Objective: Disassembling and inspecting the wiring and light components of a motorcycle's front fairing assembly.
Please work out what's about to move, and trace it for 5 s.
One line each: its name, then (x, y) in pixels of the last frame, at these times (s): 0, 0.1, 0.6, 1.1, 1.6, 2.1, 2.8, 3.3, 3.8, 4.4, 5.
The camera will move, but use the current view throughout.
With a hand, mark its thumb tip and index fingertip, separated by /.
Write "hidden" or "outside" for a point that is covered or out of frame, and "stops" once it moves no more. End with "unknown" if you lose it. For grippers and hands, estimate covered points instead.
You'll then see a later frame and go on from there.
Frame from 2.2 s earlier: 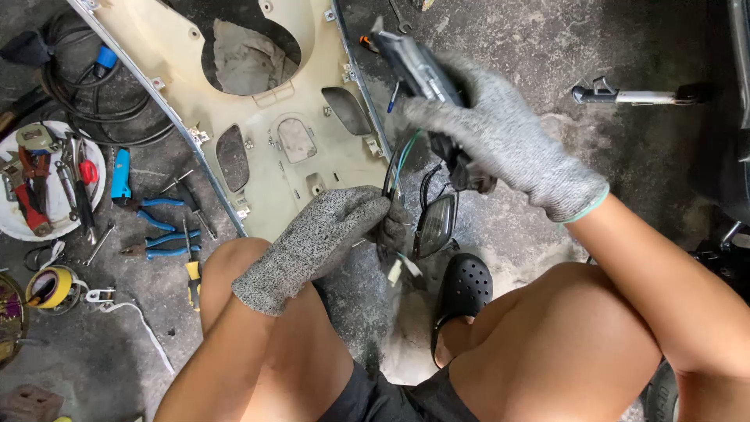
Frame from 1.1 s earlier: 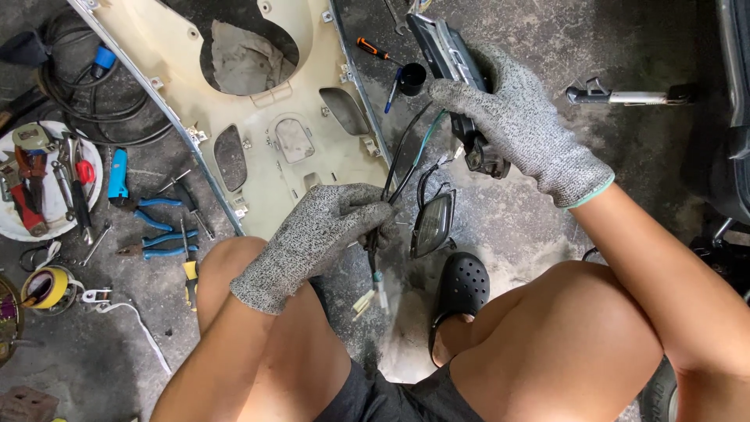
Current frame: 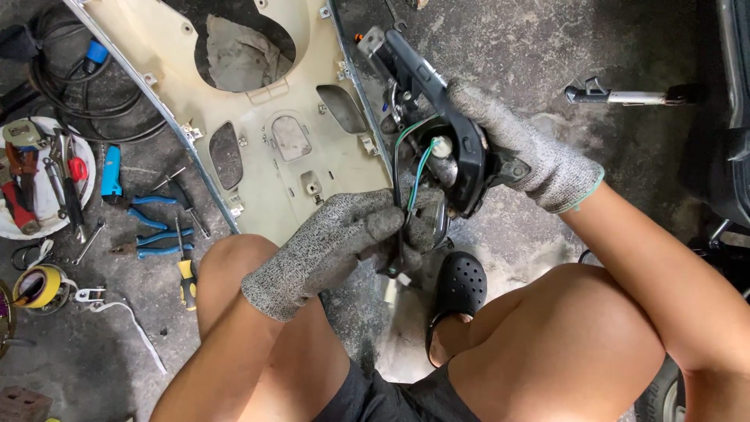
turn signal lamp with green and blue wires: (438, 121) (433, 125) (416, 151) (413, 181) (405, 195) (409, 194) (391, 159) (310, 103) (241, 121) (259, 122) (226, 113)
left hand: (400, 218)/(427, 212) (406, 225)/(433, 210) (377, 190)/(420, 189) (377, 198)/(422, 215) (396, 214)/(410, 235) (390, 227)/(390, 205) (353, 179)/(372, 198) (256, 159)/(288, 167) (240, 143)/(270, 136) (234, 136)/(288, 129) (303, 177)/(275, 95)
right hand: (464, 95)/(439, 111) (451, 100)/(423, 128) (436, 136)/(427, 134) (419, 177)/(399, 145) (392, 194)/(377, 167) (416, 176)/(383, 172) (433, 121)/(430, 147) (357, 220)/(337, 215) (331, 257)/(321, 202) (345, 229)/(337, 205) (358, 163)/(353, 195)

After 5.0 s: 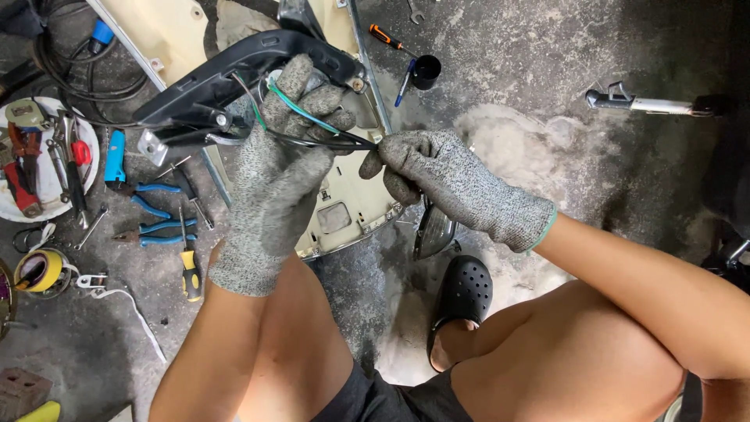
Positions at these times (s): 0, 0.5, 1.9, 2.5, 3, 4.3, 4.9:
turn signal lamp with green and blue wires: (248, 82) (259, 89) (182, 68) (393, 158) (384, 161) (11, 202) (249, 209)
left hand: (328, 158)/(301, 68) (292, 127)/(312, 86) (224, 97)/(260, 93) (335, 170)/(348, 205) (351, 192)/(356, 233) outside (267, 249)/(270, 238)
right hand: (383, 149)/(372, 182) (378, 163)/(370, 186) (374, 222)/(361, 205) (379, 217)/(371, 175) (383, 219)/(367, 162) (495, 202)/(494, 153) (455, 231)/(475, 210)

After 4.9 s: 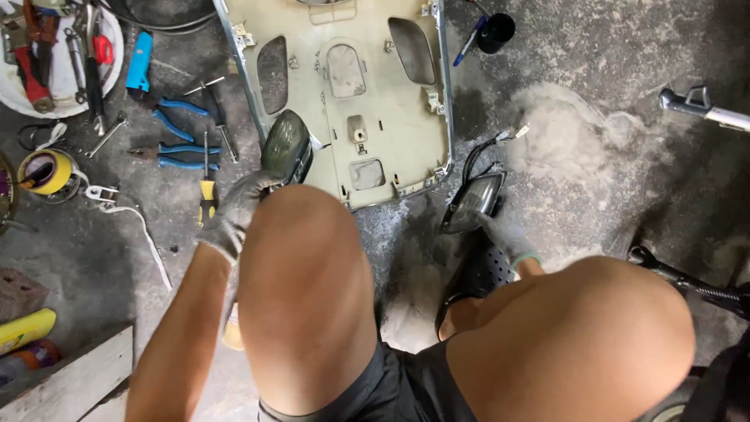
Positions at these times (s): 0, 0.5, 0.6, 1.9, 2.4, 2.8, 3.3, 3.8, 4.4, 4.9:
turn signal lamp with green and blue wires: (285, 149) (281, 127) (271, 111) (313, 148) (192, 247) (208, 241) (227, 252) stops
turn signal lamp with green and orange wires: (472, 203) (472, 203) (472, 203) (472, 203) (463, 228) (471, 231) (519, 273) (687, 364) outside (576, 131)
left hand: (283, 197)/(287, 186) (292, 173)/(286, 168) (288, 165)/(276, 155) (261, 172)/(263, 159) (189, 267)/(196, 261) (205, 260)/(216, 256) (197, 262)/(172, 266) (580, 314)/(585, 236) (479, 214)/(473, 200) (447, 223)/(450, 208)
right hand: (472, 213)/(496, 195) (468, 197)/(473, 198) (470, 197)/(475, 196) (480, 215)/(487, 204) (429, 223)/(492, 197) (453, 224)/(508, 205) (516, 237)/(504, 216) (625, 253)/(584, 237) (735, 117)/(582, 151) (498, 151)/(494, 131)

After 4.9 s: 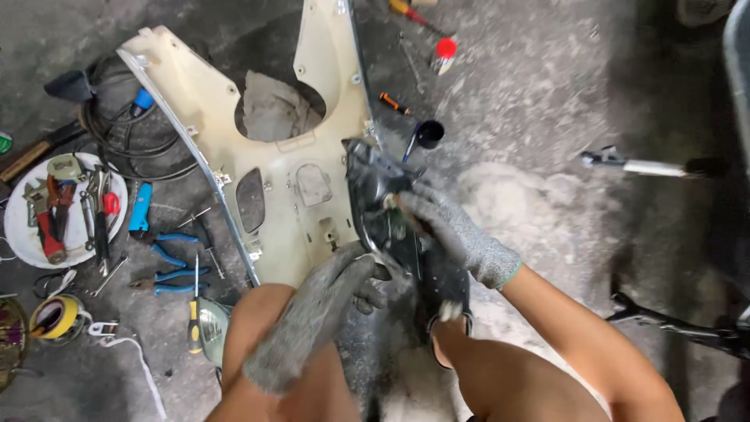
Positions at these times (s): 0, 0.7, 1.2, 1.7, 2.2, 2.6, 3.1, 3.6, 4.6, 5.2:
turn signal lamp with green and orange wires: (384, 205) (368, 152) (352, 160) (358, 193) (347, 166) (346, 159) (347, 161) (351, 153) (351, 150) (356, 139)
left hand: (369, 270)/(377, 256) (185, 381)/(173, 348) (357, 237)/(337, 227) (370, 238)/(374, 235) (359, 208)/(364, 209) (357, 200)/(364, 197) (360, 215)/(356, 202) (364, 198)/(364, 198) (367, 199)/(358, 186) (220, 288)/(221, 293)
right hand: (411, 203)/(412, 185) (377, 135)/(368, 146) (366, 162)/(365, 172) (358, 199)/(366, 181) (387, 202)/(400, 174) (388, 224)/(393, 199) (393, 232)/(399, 214) (392, 228)/(397, 216) (394, 232)/(400, 217) (421, 245)/(414, 238)

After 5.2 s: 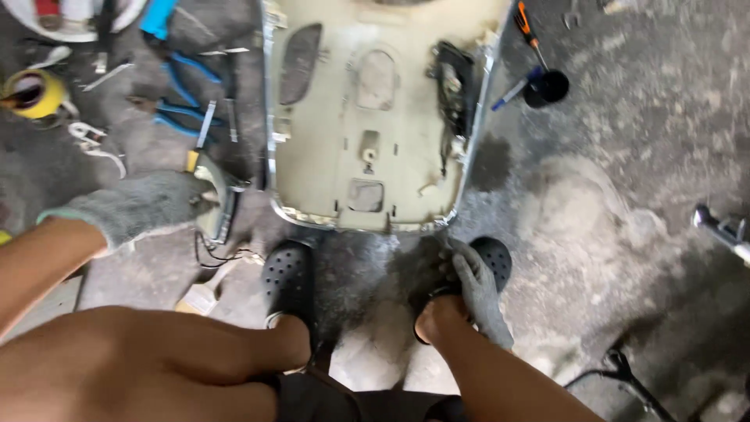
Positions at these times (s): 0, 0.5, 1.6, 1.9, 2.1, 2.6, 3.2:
yellow and black screwdriver: (193, 158) (167, 185) (153, 215) (140, 231) (109, 207) (151, 214) (143, 221)
left hand: (210, 203)/(210, 205) (187, 193)/(179, 186) (159, 222)/(173, 213) (154, 239)/(165, 228) (114, 224)/(135, 205) (154, 236)/(175, 218) (161, 245)/(174, 225)
right hand: (456, 258)/(449, 244) (451, 269)/(448, 260) (435, 258)/(432, 249) (420, 224)/(420, 216) (352, 165)/(360, 140) (323, 125)/(335, 117) (337, 117)/(347, 105)

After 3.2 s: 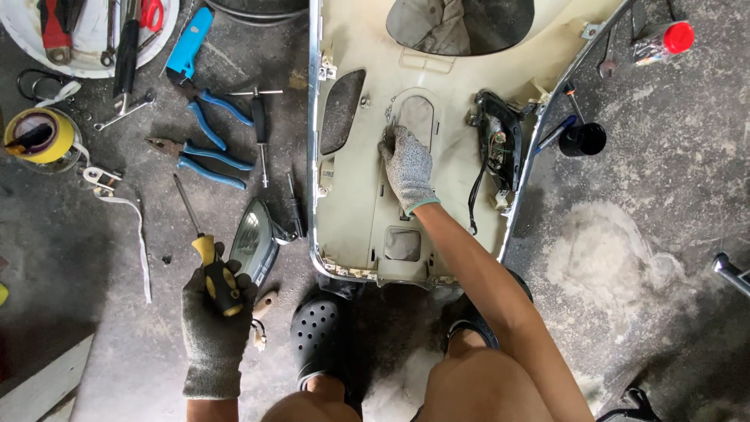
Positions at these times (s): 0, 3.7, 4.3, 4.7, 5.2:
yellow and black screwdriver: (206, 252) hidden (530, 262) (521, 241) (524, 233)
right hand: (381, 145)/(391, 134) (628, 326)/(614, 303) (522, 194)/(520, 185) (510, 185)/(510, 173) (506, 181)/(507, 174)

